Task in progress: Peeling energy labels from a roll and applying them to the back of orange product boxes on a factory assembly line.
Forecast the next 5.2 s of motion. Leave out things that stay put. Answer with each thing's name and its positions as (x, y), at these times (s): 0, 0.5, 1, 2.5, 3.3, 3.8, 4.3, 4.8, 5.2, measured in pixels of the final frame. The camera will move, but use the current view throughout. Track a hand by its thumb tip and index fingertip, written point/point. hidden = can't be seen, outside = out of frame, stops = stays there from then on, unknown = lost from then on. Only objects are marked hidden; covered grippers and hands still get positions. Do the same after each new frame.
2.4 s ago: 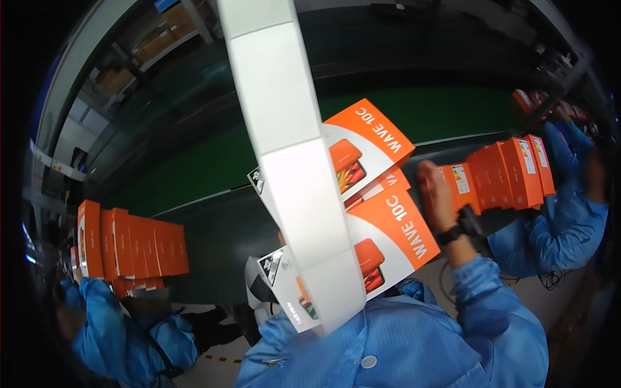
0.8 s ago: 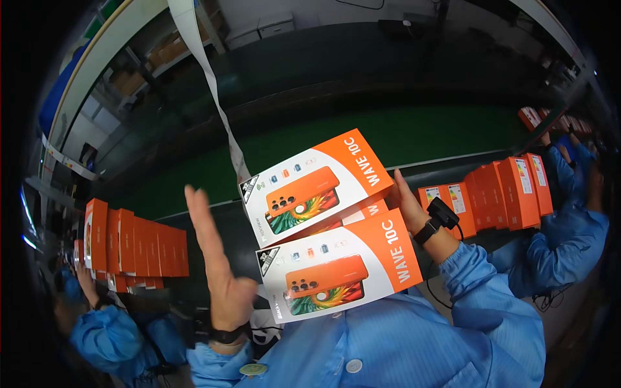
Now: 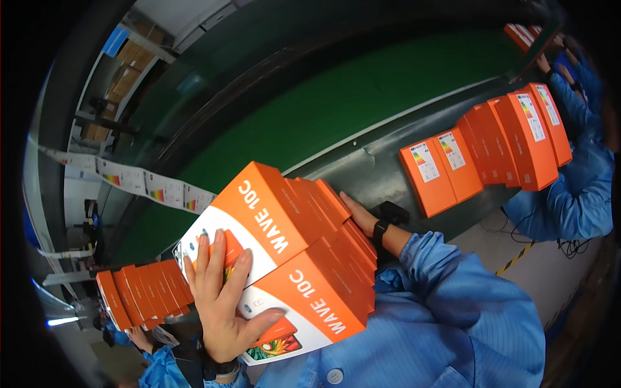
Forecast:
stack of orange phone boxes: (296, 257) (285, 266) (277, 268) (265, 276) (341, 250) (353, 237) (351, 244) (349, 250) (344, 232)
left hand: (288, 315)/(245, 257) (247, 334)/(207, 275) (239, 341)/(198, 290) (193, 332)/(184, 299) (250, 285)/(246, 258) (290, 266)/(287, 254) (259, 257)/(288, 256) (263, 245)/(287, 250) (256, 251)/(271, 247)
right hand: (342, 192)/(331, 200) (331, 199)/(326, 201) (323, 194)/(329, 193) (337, 190)/(325, 211) (438, 149)/(426, 160) (430, 154)/(424, 170) (422, 163)/(407, 187) (425, 178)/(416, 195) (432, 164)/(420, 179)

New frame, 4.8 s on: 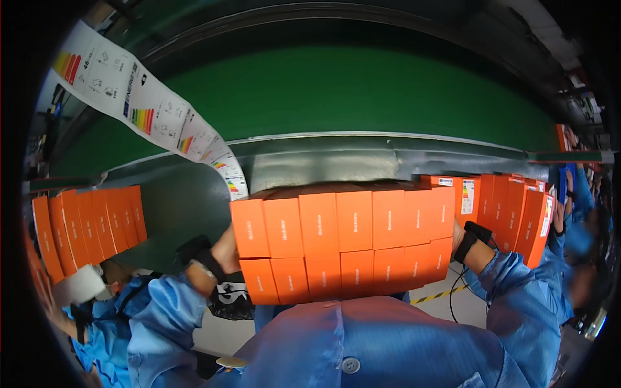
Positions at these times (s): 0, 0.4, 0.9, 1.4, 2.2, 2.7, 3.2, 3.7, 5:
stack of orange phone boxes: (342, 247) (347, 227) (394, 165) (378, 187) (305, 218) (338, 173) (357, 184) (367, 170) (366, 180)
pair of orange phone boxes: hidden hidden (507, 156) (441, 172) (325, 235) (343, 170) (359, 182) (385, 166) (383, 183)
left hand: (248, 211)/(272, 225) (237, 215)/(254, 215) (276, 203)/(292, 190) (293, 222)/(303, 216) (280, 254)/(285, 251) (251, 197)/(272, 185) (277, 224)/(300, 213) (308, 249)/(318, 238) (242, 186)/(214, 177)
right hand: (432, 205)/(417, 216) (447, 197)/(429, 205) (545, 188)/(518, 124) (433, 283)/(448, 112) (291, 294)/(304, 197) (420, 189)/(384, 175) (456, 218)/(427, 206) (538, 219)/(521, 204) (458, 176)/(455, 152)

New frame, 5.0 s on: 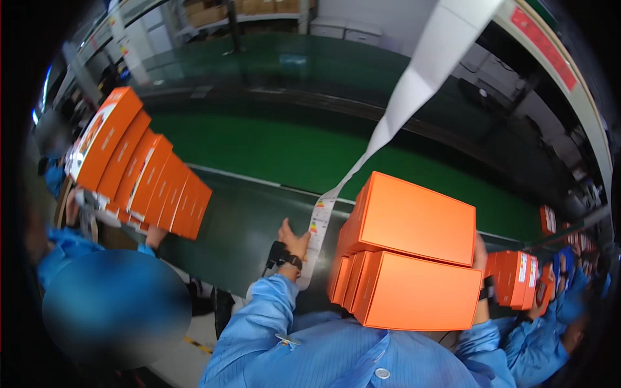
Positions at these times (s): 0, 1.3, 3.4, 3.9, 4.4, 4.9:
stack of orange phone boxes: (403, 254) (391, 288) stops
strip of energy labels: (325, 204) (349, 188) (289, 226) (383, 144) (309, 219) (339, 195)
energy label sticker: hidden hidden hidden hidden (236, 314) (320, 363)
energy label sticker: hidden hidden hidden hidden (223, 232) (284, 319)
left hand: (308, 233)/(285, 218) (273, 302)/(261, 303) (211, 335)/(187, 338) (234, 233)/(166, 160) (237, 294)/(256, 294) (266, 315)/(315, 288)
right hand: (475, 243)/(473, 231) (295, 347)/(277, 286) (509, 128)/(474, 71) (198, 282)/(186, 243) (260, 218)/(293, 207) (320, 347)/(296, 324)

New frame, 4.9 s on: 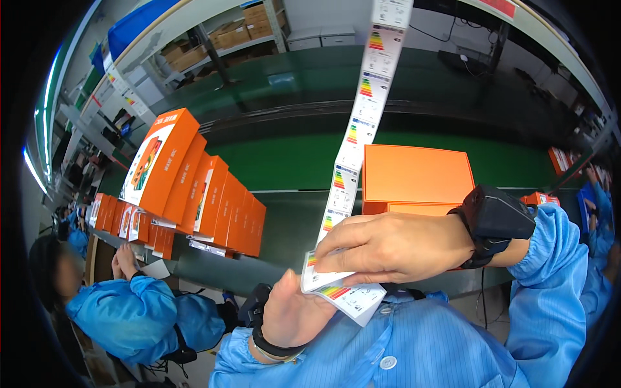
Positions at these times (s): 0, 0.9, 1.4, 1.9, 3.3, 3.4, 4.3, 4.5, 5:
strip of energy labels: (347, 175) (324, 150) (376, 124) (368, 126) (366, 126) (365, 127) (364, 138) (365, 139) (342, 161)
energy label sticker: (351, 296) (453, 160) (400, 184) (398, 187) (401, 172) stops
energy label sticker: (318, 272) (330, 232) (334, 216) (335, 218) (343, 212) (339, 223) (360, 266) (348, 274) (430, 243)
energy label sticker: hidden hidden hidden hidden hidden hidden (327, 209) (310, 191) (323, 251)
left hand: (303, 271)/(341, 246) (189, 179)/(223, 152) (346, 234)/(346, 199) (345, 241)/(349, 203) (349, 246)/(363, 226) (351, 254)/(364, 229) (321, 215)/(358, 196) (291, 199)/(345, 177) (347, 286)/(377, 269)
right hand: (351, 288)/(327, 270) (457, 125)/(441, 104) (390, 165)/(366, 123) (388, 167)/(359, 126) (359, 197)/(347, 160) (357, 214)/(345, 189) (374, 247)/(360, 230) (385, 272)/(371, 263) (426, 230)/(404, 189)

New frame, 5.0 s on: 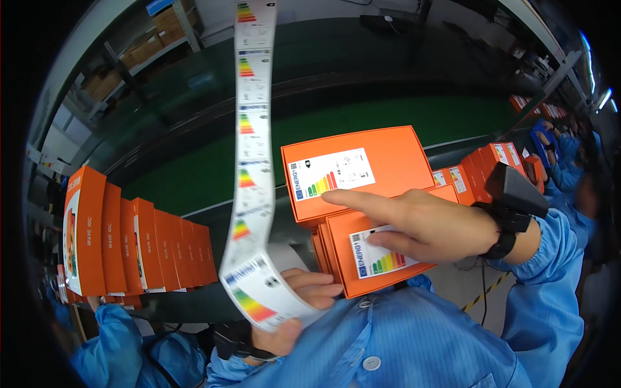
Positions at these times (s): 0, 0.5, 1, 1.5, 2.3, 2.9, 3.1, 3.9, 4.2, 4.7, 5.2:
strip of energy labels: (254, 179) (272, 179) (271, 174) (271, 153) (280, 48) (367, 75) (315, 66) (304, 117) (276, 145) (226, 177) (155, 166)
pair of orange phone boxes: (374, 202) (374, 202) (374, 202) (374, 202) (378, 208) (460, 170) (456, 183) (448, 181) stops
energy label sticker: (332, 174) (332, 174) (332, 174) (332, 174) (327, 171) (466, 136) (465, 166) (448, 179) stops
energy label sticker: (386, 251) (369, 253) (363, 257) (364, 246) (343, 252) (443, 178) (444, 176) (457, 175) (463, 174) stops
energy label sticker: (264, 293) (290, 301) (288, 302) (282, 300) (303, 236) hidden hidden (267, 229) (289, 276) (294, 293) (334, 163)
energy label sticker: hidden hidden hidden hidden hidden hidden hidden hidden (262, 211) (258, 253) (198, 226)
left hand: (302, 326)/(331, 294) (322, 319)/(348, 299) (324, 321)/(346, 300) (325, 319)/(339, 298) (292, 235)/(299, 201) (210, 177)/(243, 112) (144, 223)/(162, 173) (285, 253)/(282, 228) (312, 287)/(310, 261) (256, 254)/(287, 225) (213, 231)/(235, 217)
right hand: (378, 235)/(338, 194) (361, 238)/(324, 199) (357, 245)/(320, 206) (376, 216)/(356, 186) (422, 192)/(409, 167) (489, 193)/(475, 184) (471, 204)/(467, 200) (471, 152)/(466, 137) (316, 276)/(288, 233) (309, 270)/(292, 264) (331, 151)/(304, 125)

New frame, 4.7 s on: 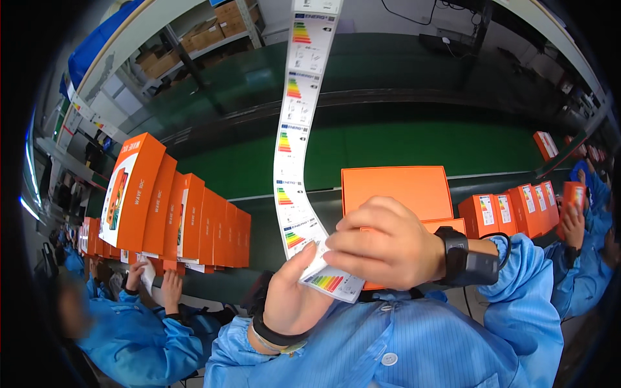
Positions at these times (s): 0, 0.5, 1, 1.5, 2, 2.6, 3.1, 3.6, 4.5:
strip of energy labels: (290, 170) (219, 147) (254, 161) (277, 164) (284, 163) (288, 158) (283, 174) (233, 169) (298, 183)
energy label sticker: (333, 281) (389, 175) (371, 196) stops
energy label sticker: (305, 242) (251, 209) (306, 245) (306, 245) (315, 244) (323, 286) (331, 292) (359, 322) (384, 260)
left hand: (304, 243)/(335, 223) (265, 216)/(286, 209) (336, 256)/(343, 241) (334, 255)/(344, 242) (339, 253)/(346, 235) (337, 309)/(343, 261) (298, 251)/(323, 228) (259, 220)/(288, 202) (336, 293)/(355, 286)
right hand: (349, 265)/(336, 256) (386, 164)/(365, 137) (365, 190)/(332, 154) (362, 190)/(329, 154) (397, 169)/(380, 145) (337, 279)/(314, 255) (343, 277)/(333, 261) (395, 314)/(389, 304) (380, 252)/(353, 207)

